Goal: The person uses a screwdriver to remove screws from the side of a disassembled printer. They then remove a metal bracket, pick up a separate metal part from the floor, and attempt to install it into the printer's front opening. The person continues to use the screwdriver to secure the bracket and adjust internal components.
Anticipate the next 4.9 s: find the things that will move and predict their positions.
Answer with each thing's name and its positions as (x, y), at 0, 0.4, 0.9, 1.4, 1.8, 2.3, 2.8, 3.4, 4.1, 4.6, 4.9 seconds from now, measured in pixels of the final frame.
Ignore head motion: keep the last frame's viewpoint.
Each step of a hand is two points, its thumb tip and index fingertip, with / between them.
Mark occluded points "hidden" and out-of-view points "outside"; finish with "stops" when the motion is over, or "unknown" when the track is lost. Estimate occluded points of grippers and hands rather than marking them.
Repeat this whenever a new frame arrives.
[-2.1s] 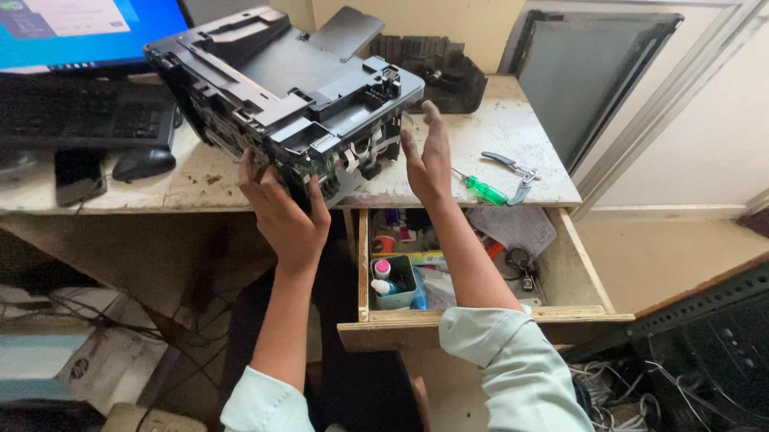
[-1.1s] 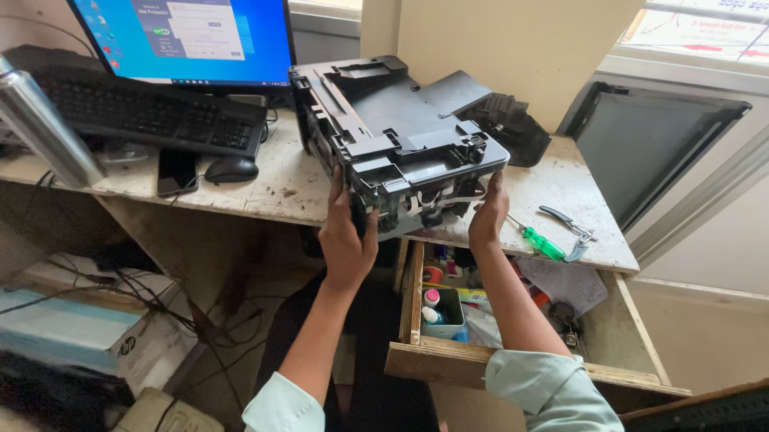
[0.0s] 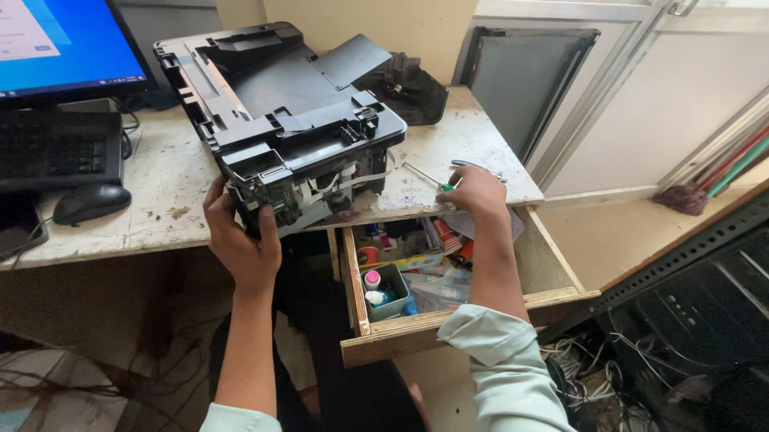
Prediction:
green-handled screwdriver: (445, 187) (449, 180) (447, 191) (441, 254) (413, 274) (383, 291) (360, 297) (318, 285) (309, 283) (325, 289) (336, 295)
left hand: (269, 203)/(245, 191) (280, 220)/(229, 199) (377, 233)/(387, 230) (373, 217)/(388, 213) (354, 236)/(360, 231) (307, 254)/(321, 247) (287, 247)/(306, 245) (275, 236)/(300, 225) (277, 250)/(294, 242) (278, 245)/(303, 230) (279, 242)/(300, 234)
right hand: (439, 201)/(452, 187) (446, 189)/(454, 180) (448, 194)/(454, 193) (442, 260)/(443, 250) (418, 283)/(420, 269) (383, 302)/(389, 286) (354, 310)/(363, 290) (316, 301)/(321, 275) (304, 301)/(310, 276) (320, 308)/(328, 282) (333, 314)/(338, 287)

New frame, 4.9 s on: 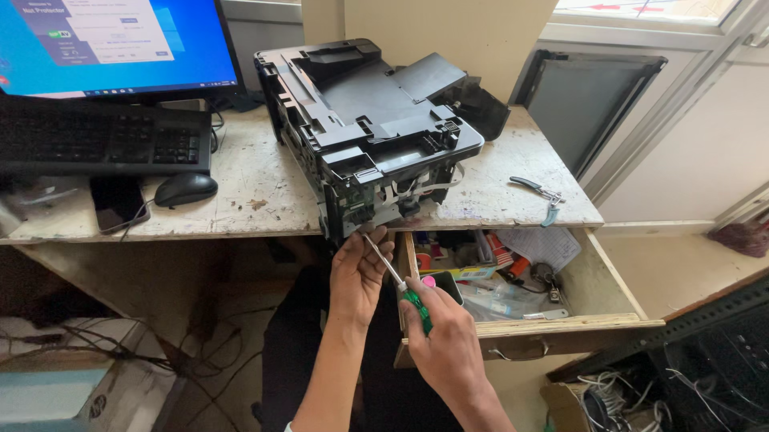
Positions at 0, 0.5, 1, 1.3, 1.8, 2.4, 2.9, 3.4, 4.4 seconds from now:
green-handled screwdriver: (404, 288) (409, 291) (404, 285) (396, 284) (385, 275) stops
right hand: (406, 303)/(411, 278) (412, 307)/(414, 281) (407, 302)/(411, 275) (397, 298)/(401, 271) (385, 290)/(391, 263) (381, 285)/(387, 259) (393, 309)/(403, 281) (391, 300)/(402, 276) (387, 314)/(408, 288)

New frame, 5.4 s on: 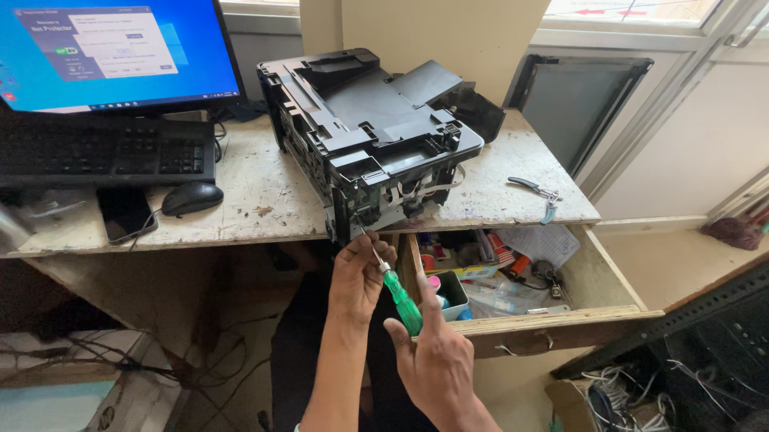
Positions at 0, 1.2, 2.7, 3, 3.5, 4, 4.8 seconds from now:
green-handled screwdriver: (389, 276) (386, 274) (415, 279) (429, 265) (434, 272) (434, 276) (440, 276)
left hand: (363, 238)/(374, 242) (364, 235)/(372, 235) (257, 219)/(250, 215) (266, 210)/(265, 210) (378, 253)/(379, 244) (369, 252)/(370, 244) (379, 244)/(383, 240)
right hand: (390, 321)/(427, 273) (389, 308)/(404, 275) (445, 280)/(429, 277) (453, 280)/(443, 267) (462, 287)/(451, 272) (463, 290)/(452, 275) (462, 293)/(458, 277)

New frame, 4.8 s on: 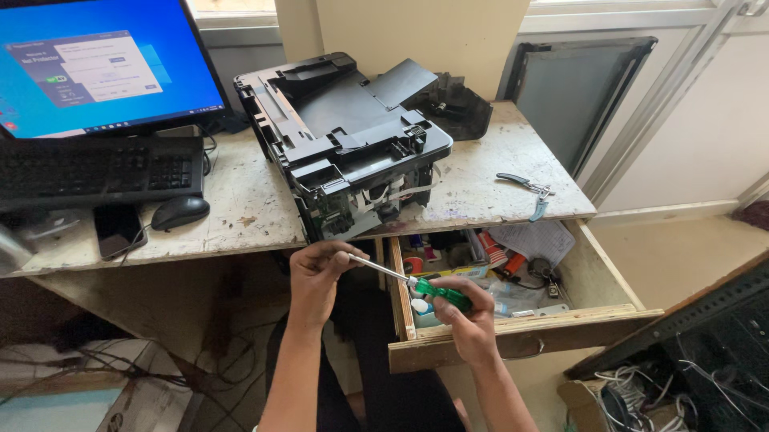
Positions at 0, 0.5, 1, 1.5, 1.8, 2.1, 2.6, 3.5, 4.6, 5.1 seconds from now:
green-handled screwdriver: (415, 283) (437, 271) (421, 247) (416, 242) (418, 241) (419, 238) (420, 237) (412, 240) (413, 237) (418, 239)
left hand: (346, 253)/(352, 248) (391, 221)/(407, 217) (385, 217)/(403, 216) (383, 215)/(400, 212) (386, 216)/(400, 212) (385, 216)/(400, 213) (385, 216)/(396, 209) (379, 216)/(389, 218) (382, 210)/(391, 221) (388, 217)/(400, 220)
right hand: (438, 301)/(434, 284) (447, 295)/(456, 281) (430, 272)/(433, 251) (423, 264)/(428, 243) (422, 259)/(427, 240) (424, 256)/(430, 237) (424, 253)/(432, 239) (424, 277)/(454, 266) (435, 277)/(460, 265) (438, 274)/(457, 262)

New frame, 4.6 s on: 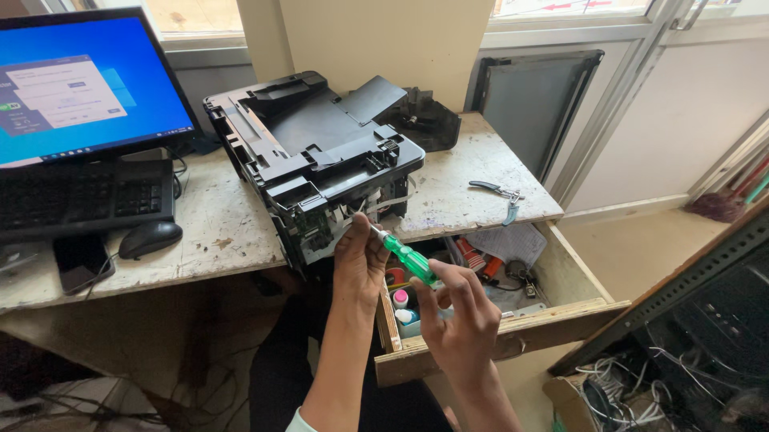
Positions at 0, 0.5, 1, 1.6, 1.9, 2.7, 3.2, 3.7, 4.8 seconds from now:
green-handled screwdriver: (390, 242) (395, 244) (396, 241) (391, 242) (385, 248) (412, 269) (390, 287) (382, 303) (371, 308)
left hand: (358, 218)/(369, 228) (366, 225)/(377, 227) (324, 197)/(328, 184) (325, 200)/(331, 189) (323, 196)/(327, 186) (179, 256)/(173, 244) (190, 236)/(189, 236) (287, 269)/(294, 262) (286, 264)/(296, 259)
right hand: (413, 280)/(436, 266) (416, 276)/(433, 264) (418, 269)/(435, 255) (413, 262)/(432, 276) (381, 262)/(397, 246) (423, 278)/(427, 264) (404, 295)/(404, 283) (393, 313)/(397, 296) (375, 319)/(385, 301)

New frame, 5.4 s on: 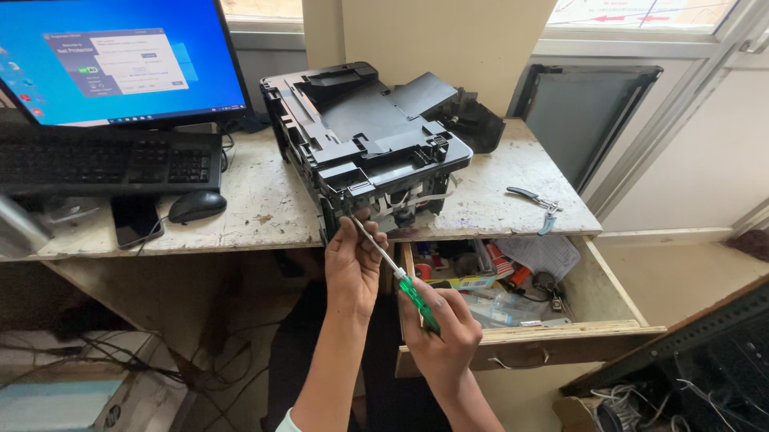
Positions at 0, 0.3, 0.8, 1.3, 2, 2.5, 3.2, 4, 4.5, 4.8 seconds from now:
green-handled screwdriver: (402, 278) (394, 267) (388, 261) (387, 260) (385, 261) (386, 258) (386, 262) (381, 263) stops
right hand: (406, 292)/(418, 275) (397, 282)/(409, 265) (391, 276)/(401, 259) (386, 272)/(399, 255) (404, 307)/(420, 293) (415, 307)/(419, 292) (408, 300)/(426, 295) (393, 313)/(408, 299) (386, 315)/(419, 293) (386, 307)/(417, 303)

